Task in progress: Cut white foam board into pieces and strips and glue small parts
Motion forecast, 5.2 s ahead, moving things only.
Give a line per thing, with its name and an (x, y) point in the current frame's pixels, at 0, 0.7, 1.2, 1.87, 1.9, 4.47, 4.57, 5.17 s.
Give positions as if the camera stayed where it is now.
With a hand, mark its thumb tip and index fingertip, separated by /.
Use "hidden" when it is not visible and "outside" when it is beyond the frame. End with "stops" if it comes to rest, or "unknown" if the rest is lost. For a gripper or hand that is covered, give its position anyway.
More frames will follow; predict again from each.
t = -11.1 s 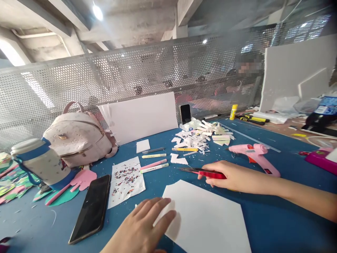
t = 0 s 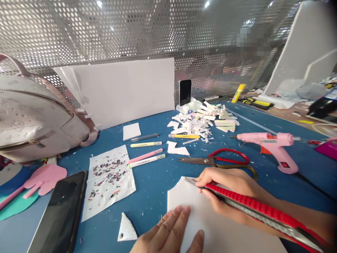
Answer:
red utility knife: (255, 209) (281, 243) outside outside outside (256, 234) (256, 235) (239, 226)
white foam board with a notched corner: hidden (228, 247) (230, 251) (227, 252) outside hidden hidden (214, 239)
right hand: (207, 190)/(202, 189) (216, 209)/(213, 204) (210, 206)/(213, 210) (213, 210)/(215, 218) (214, 211)/(216, 218) (211, 220)/(199, 219) (213, 220)/(202, 221) (187, 208)/(182, 206)

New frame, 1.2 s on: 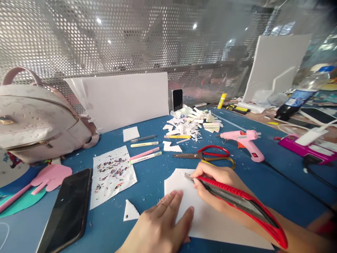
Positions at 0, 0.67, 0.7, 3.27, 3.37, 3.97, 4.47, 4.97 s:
red utility knife: (237, 201) (241, 207) (241, 207) (226, 196) (226, 194) (214, 188) (214, 199) (216, 198)
white foam board with a notched corner: (211, 212) (209, 213) (209, 213) hidden hidden (200, 204) (202, 209) (200, 207)
right hand: (196, 180)/(198, 183) (198, 183)/(200, 188) (198, 183)/(200, 188) (198, 194)/(189, 192) (199, 193)/(190, 192) (179, 184)/(175, 183) (181, 189)/(177, 190) (188, 191)/(182, 190)

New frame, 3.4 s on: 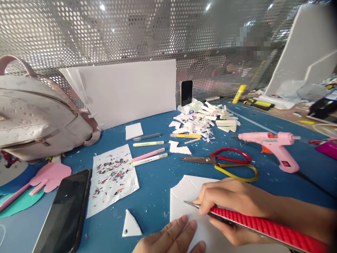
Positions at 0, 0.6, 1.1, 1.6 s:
red utility knife: (258, 228) (241, 219) (240, 232) (244, 233)
right hand: (216, 216)/(205, 216) (190, 204)/(185, 202) (192, 208)/(187, 209) (201, 213)/(195, 214)

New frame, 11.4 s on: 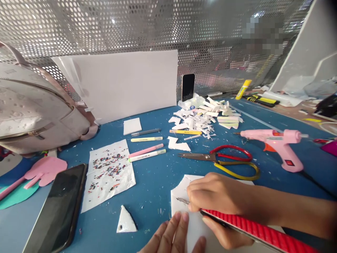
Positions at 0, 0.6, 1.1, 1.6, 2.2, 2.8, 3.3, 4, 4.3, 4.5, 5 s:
red utility knife: (250, 231) (267, 201) (229, 184) (224, 177) (241, 184) (244, 180) (275, 145) (299, 230) (291, 232) (282, 239) (292, 251)
white foam board with a notched corner: hidden hidden (236, 231) (245, 243) outside outside (181, 230) hidden hidden hidden (176, 218)
right hand: (212, 216)/(204, 221) (218, 208)/(209, 210) (193, 180)/(189, 174) (196, 179)/(199, 161) (202, 205)/(201, 186) (206, 204)/(202, 183) (226, 130)/(217, 135) (238, 218)/(237, 216) (238, 217)/(237, 219) (237, 222)/(234, 225) (239, 229)/(246, 242)

